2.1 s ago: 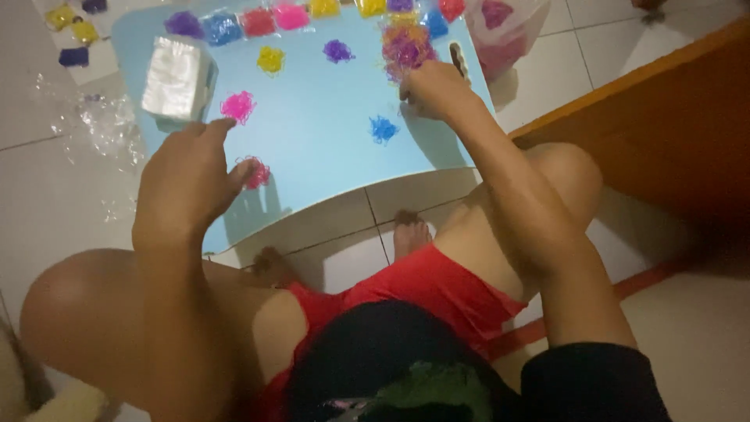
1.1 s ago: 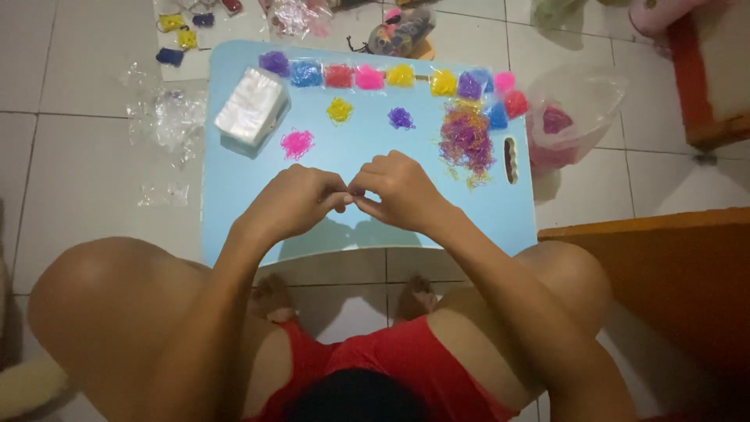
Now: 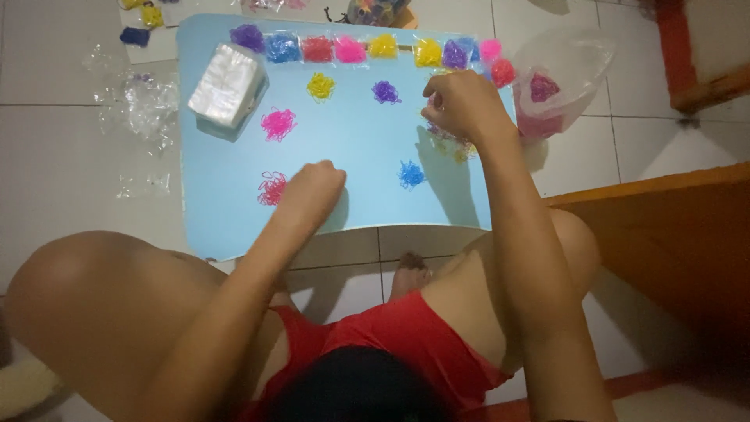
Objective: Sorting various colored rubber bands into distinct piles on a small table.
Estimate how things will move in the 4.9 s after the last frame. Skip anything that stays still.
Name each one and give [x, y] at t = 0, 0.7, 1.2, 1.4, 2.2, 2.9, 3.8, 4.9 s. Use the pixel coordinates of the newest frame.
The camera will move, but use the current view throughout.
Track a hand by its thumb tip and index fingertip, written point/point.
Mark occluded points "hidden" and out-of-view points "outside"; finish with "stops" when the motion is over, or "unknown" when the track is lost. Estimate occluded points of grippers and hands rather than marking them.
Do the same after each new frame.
left hand: [331, 185]/[329, 186] [331, 194]/[330, 196] [276, 190]/[270, 177] [269, 172]/[271, 174] [346, 186]/[338, 187] [346, 185]/[341, 184] [376, 138]/[371, 120] [362, 170]/[364, 156]
right hand: [432, 111]/[431, 95] [432, 113]/[434, 91] [465, 120]/[445, 96] [464, 112]/[453, 106] [465, 100]/[461, 93] [467, 106]/[467, 100] [398, 110]/[396, 107] [461, 113]/[464, 104]

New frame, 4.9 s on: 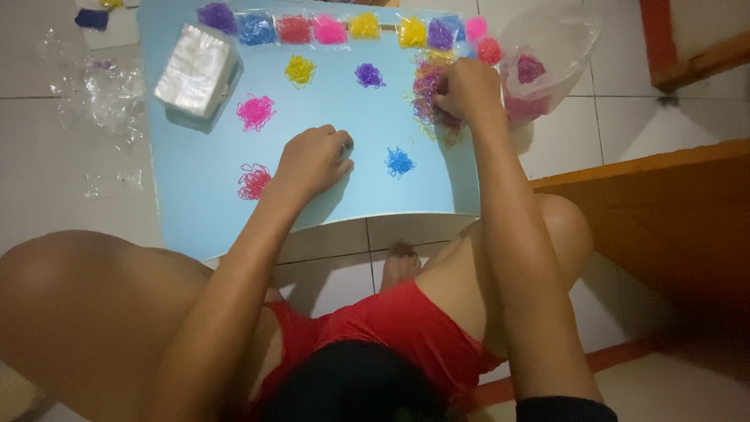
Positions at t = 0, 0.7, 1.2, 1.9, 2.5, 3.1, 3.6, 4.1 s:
left hand: [344, 161]/[345, 146] [346, 161]/[345, 146] [347, 156]/[348, 137] [343, 118]/[341, 114] [243, 101]/[241, 96] [316, 113]/[316, 91] [329, 139]/[325, 130] [324, 153]/[313, 150]
right hand: [444, 98]/[446, 87] [455, 87]/[449, 76] [417, 87]/[416, 70] [376, 122]/[367, 95] [421, 92]/[419, 82] [381, 92]/[380, 89] [358, 119]/[355, 111] [365, 106]/[354, 107]

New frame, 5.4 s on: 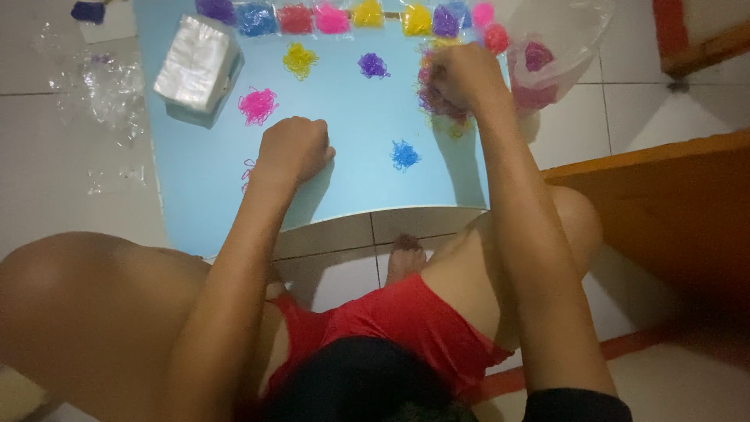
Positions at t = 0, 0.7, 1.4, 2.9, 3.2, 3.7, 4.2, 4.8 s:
purple rubber band: hidden hidden [400, 86] [390, 79] [383, 73] hidden hidden hidden
left hand: [324, 151]/[314, 145] [325, 150]/[316, 146] [327, 149]/[316, 146] [324, 150]/[315, 147] [326, 149]/[315, 146] [395, 167]/[409, 139] [407, 196]/[410, 160] [405, 195]/[406, 155]
right hand: [438, 74]/[433, 70] [428, 104]/[427, 100] [424, 87]/[416, 83] [403, 88]/[393, 81] [392, 91]/[384, 70] [436, 96]/[433, 89] [413, 141]/[406, 137] [443, 94]/[439, 85]

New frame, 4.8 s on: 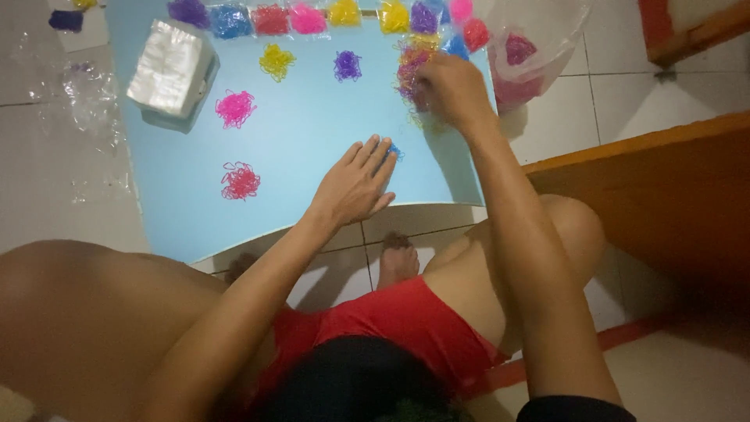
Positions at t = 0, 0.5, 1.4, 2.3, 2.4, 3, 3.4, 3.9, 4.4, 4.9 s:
blue rubber band: hidden hidden hidden hidden hidden hidden [391, 95] [384, 126] hidden hidden
left hand: [392, 192]/[391, 151] [392, 192]/[389, 147] [393, 193]/[393, 146] [356, 148]/[344, 106] [356, 148]/[345, 106] [357, 148]/[344, 108] [357, 148]/[345, 109] [358, 148]/[346, 109] [381, 168]/[392, 139] [383, 171]/[380, 160]
right hand: [426, 87]/[422, 79] [410, 131]/[423, 123] [421, 92]/[427, 67] [407, 78]/[408, 72] [407, 79]/[408, 74] [404, 89]/[407, 84] [405, 84]/[403, 81] [392, 117]/[388, 114] [400, 117]/[380, 101] [373, 130]/[354, 108]

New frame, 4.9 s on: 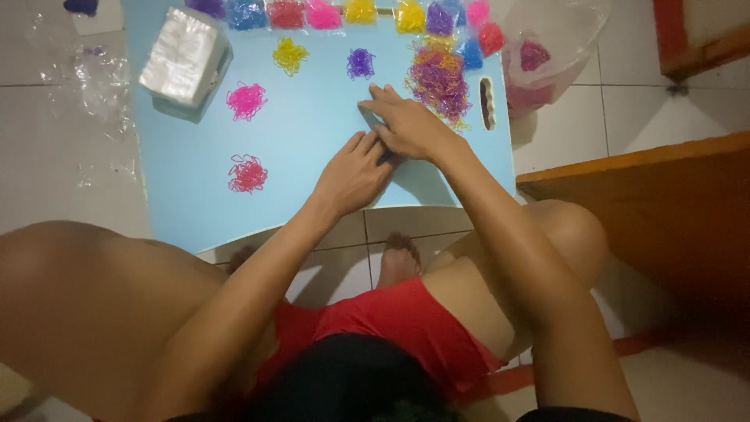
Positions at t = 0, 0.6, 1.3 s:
right hand: [383, 129]/[365, 105] [355, 100]/[337, 121] [357, 112]/[346, 98]

